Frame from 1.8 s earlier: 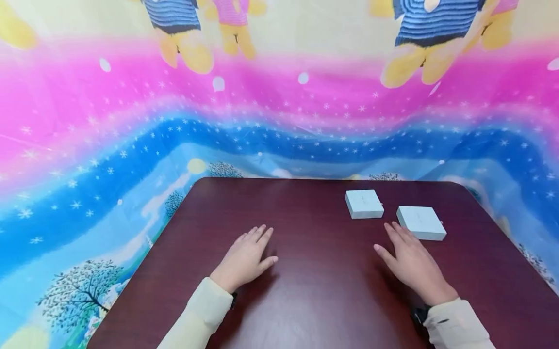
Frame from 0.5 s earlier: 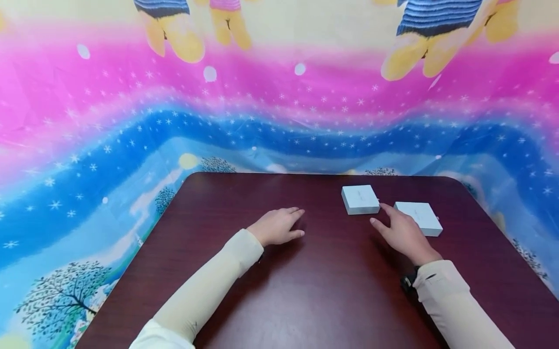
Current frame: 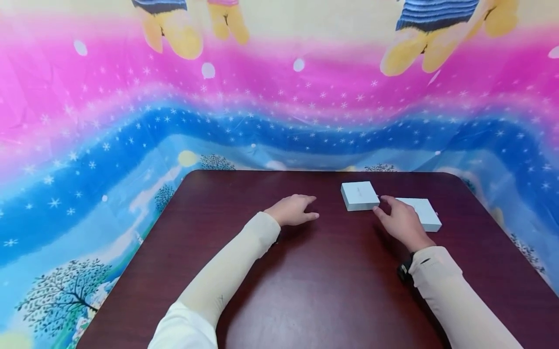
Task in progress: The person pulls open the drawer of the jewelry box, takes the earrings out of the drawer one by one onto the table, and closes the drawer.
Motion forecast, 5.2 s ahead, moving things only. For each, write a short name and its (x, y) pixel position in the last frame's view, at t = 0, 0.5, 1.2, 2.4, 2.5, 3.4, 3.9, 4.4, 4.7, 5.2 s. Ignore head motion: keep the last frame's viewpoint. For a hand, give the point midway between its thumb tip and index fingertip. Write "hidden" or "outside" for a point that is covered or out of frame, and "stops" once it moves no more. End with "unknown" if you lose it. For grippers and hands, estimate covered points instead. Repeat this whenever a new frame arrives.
white jewelry box: (360, 196) (360, 196) (360, 196) (360, 195) (360, 195) (359, 197) (358, 197) (355, 199) (354, 200) (351, 202)
left hand: (320, 208) (334, 206) (340, 195) (349, 187) (350, 187) (350, 188) (349, 189) (347, 190) (345, 191) unknown
right hand: (382, 203) (383, 201) (384, 199) (380, 199) (380, 200) (378, 203) (376, 202) (373, 205) (371, 207) (368, 209)

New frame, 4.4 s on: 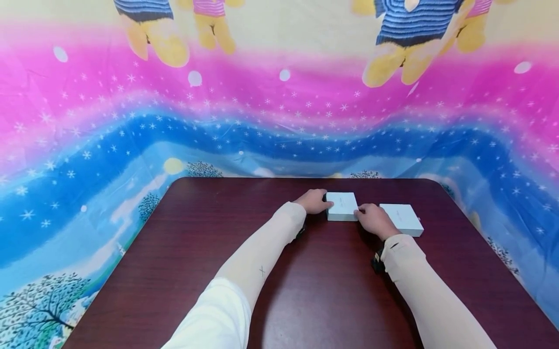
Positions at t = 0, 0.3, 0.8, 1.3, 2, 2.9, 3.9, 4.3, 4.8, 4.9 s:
white jewelry box: (341, 206) (340, 206) (337, 209) (334, 211) (330, 214) (325, 218) (319, 223) (315, 225) stops
right hand: (359, 211) (357, 213) (354, 215) (349, 221) (347, 223) (342, 228) (335, 234) (332, 236) (328, 238) (328, 238)

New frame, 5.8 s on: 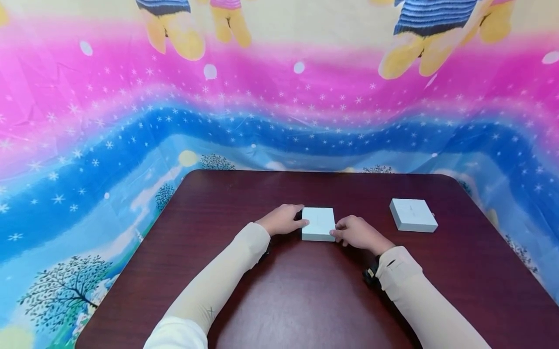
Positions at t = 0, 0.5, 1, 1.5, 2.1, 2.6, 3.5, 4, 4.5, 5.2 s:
white jewelry box: (318, 224) (315, 227) (311, 230) (306, 233) (300, 236) (295, 239) (288, 244) (282, 247) (277, 250) (272, 252)
left hand: (309, 214) (306, 217) (302, 220) (297, 223) (291, 226) (287, 228) (279, 234) (273, 238) (268, 241) (263, 244)
right hand: (336, 237) (333, 241) (328, 244) (324, 247) (317, 251) (313, 253) (306, 258) (301, 263) (296, 266) (291, 270)

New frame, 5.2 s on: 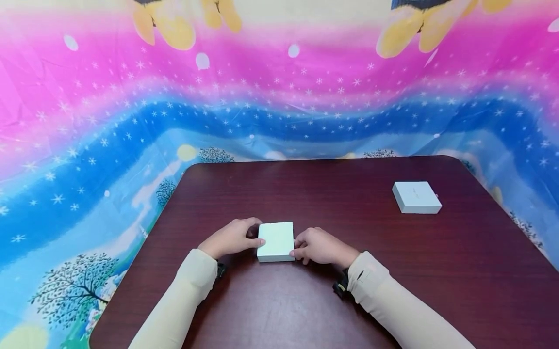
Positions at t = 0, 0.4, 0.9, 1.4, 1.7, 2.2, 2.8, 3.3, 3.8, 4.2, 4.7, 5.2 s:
white jewelry box: (276, 241) (273, 244) (269, 246) stops

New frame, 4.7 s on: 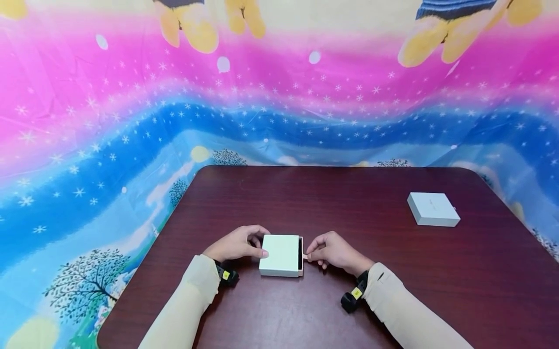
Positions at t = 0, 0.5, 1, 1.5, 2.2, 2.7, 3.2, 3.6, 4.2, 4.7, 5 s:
right hand: (310, 259) (313, 259) (316, 260) (320, 260) (324, 261) (327, 261) (329, 260) (330, 260) (330, 259) (330, 254) (325, 249)

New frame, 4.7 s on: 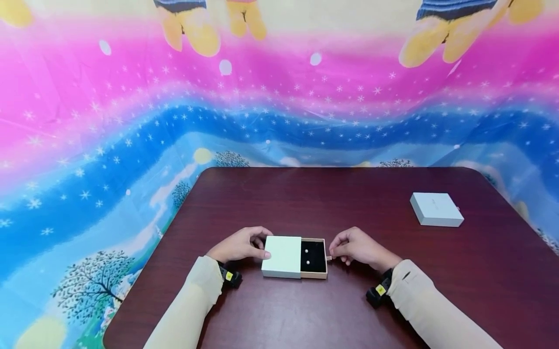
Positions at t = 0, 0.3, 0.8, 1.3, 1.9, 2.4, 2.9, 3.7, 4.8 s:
right hand: (333, 254) (328, 250) (320, 247) (314, 246) (310, 247) (309, 249) (307, 250) (307, 253) (308, 255)

